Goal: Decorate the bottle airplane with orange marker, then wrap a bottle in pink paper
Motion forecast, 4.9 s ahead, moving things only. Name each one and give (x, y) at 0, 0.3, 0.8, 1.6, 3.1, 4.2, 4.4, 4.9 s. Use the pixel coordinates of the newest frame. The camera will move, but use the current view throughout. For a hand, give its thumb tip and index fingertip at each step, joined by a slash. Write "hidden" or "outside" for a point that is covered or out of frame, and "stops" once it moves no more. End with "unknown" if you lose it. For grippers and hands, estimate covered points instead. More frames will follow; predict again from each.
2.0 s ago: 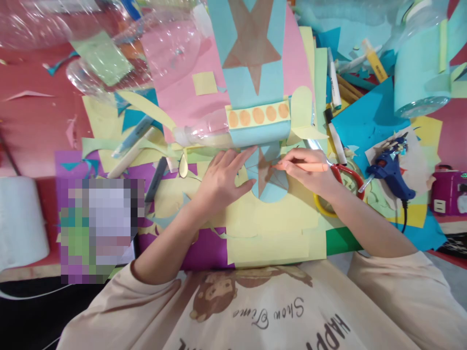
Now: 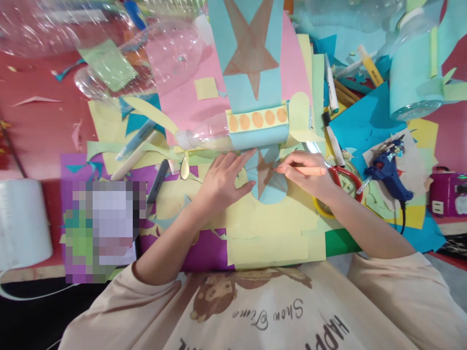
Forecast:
right hand: (281, 167)/(285, 176) (282, 168)/(285, 177) (284, 161)/(286, 171) (284, 164)/(287, 175) (287, 161)/(289, 171) stops

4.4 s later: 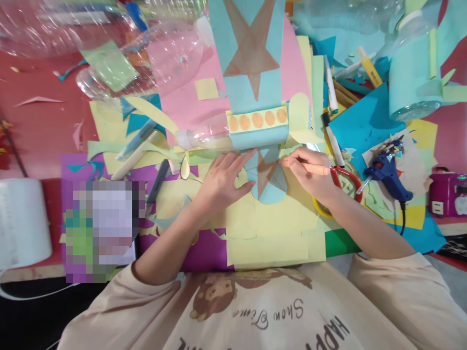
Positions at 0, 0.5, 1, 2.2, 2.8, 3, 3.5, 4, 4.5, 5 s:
orange marker: (306, 167) (306, 168) (307, 168) (304, 172) (306, 171) (306, 170) (300, 174) stops
right hand: (288, 160)/(288, 171) (289, 161)/(289, 172) (289, 161)/(290, 173) (286, 166)/(287, 177) (287, 165)/(288, 176) (287, 164)/(288, 175) (275, 175)/(276, 182) (274, 178)/(280, 185) stops

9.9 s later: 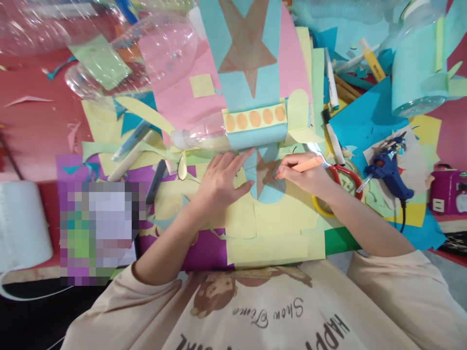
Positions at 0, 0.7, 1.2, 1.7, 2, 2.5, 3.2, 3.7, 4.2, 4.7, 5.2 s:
orange marker: (300, 168) (304, 165) (300, 168) (299, 170) (297, 170) (299, 169) (299, 168) (302, 167) (284, 178) (276, 179) (277, 179)
right hand: (278, 170)/(284, 181) (283, 171)/(288, 182) (280, 172)/(287, 183) (283, 177)/(291, 185) (285, 178)/(294, 186) (281, 174)/(288, 186) (281, 174)/(289, 186) (277, 166)/(280, 176) (270, 180)/(264, 175) (262, 183)/(256, 178) (263, 183)/(256, 178)

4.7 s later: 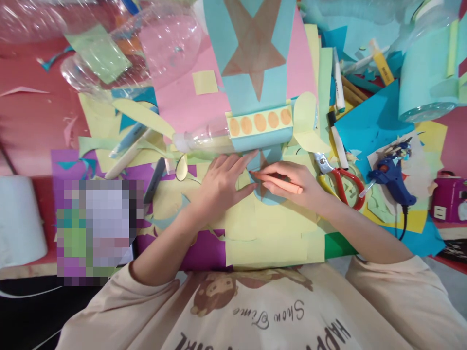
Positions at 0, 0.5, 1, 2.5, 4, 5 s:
orange marker: (278, 182) (279, 181) (280, 182) (284, 181) (286, 179) (288, 180)

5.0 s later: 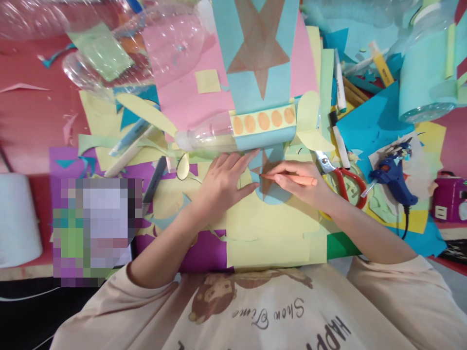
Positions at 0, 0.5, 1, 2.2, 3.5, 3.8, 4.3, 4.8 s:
orange marker: (290, 179) (290, 177) (292, 178) (318, 185) (337, 145) (326, 158) (298, 181) (311, 179)
bottle airplane with star-decorated blue wings: (261, 129) (261, 129) (261, 129) (261, 129) (261, 116) (258, 116) (263, 112) (264, 117)
left hand: (255, 179)/(257, 152) (255, 180)/(256, 152) (255, 180)/(257, 152) (255, 181)/(257, 151) (241, 167)/(250, 153) (253, 178)/(262, 152) (265, 193)/(249, 136) (251, 166)/(234, 129)
right hand: (272, 178)/(268, 182) (274, 175)/(267, 174) (274, 178)/(269, 181) (318, 205)/(288, 179) (299, 157)/(318, 137) (292, 173)/(303, 157) (281, 194)/(271, 181) (293, 190)/(288, 171)

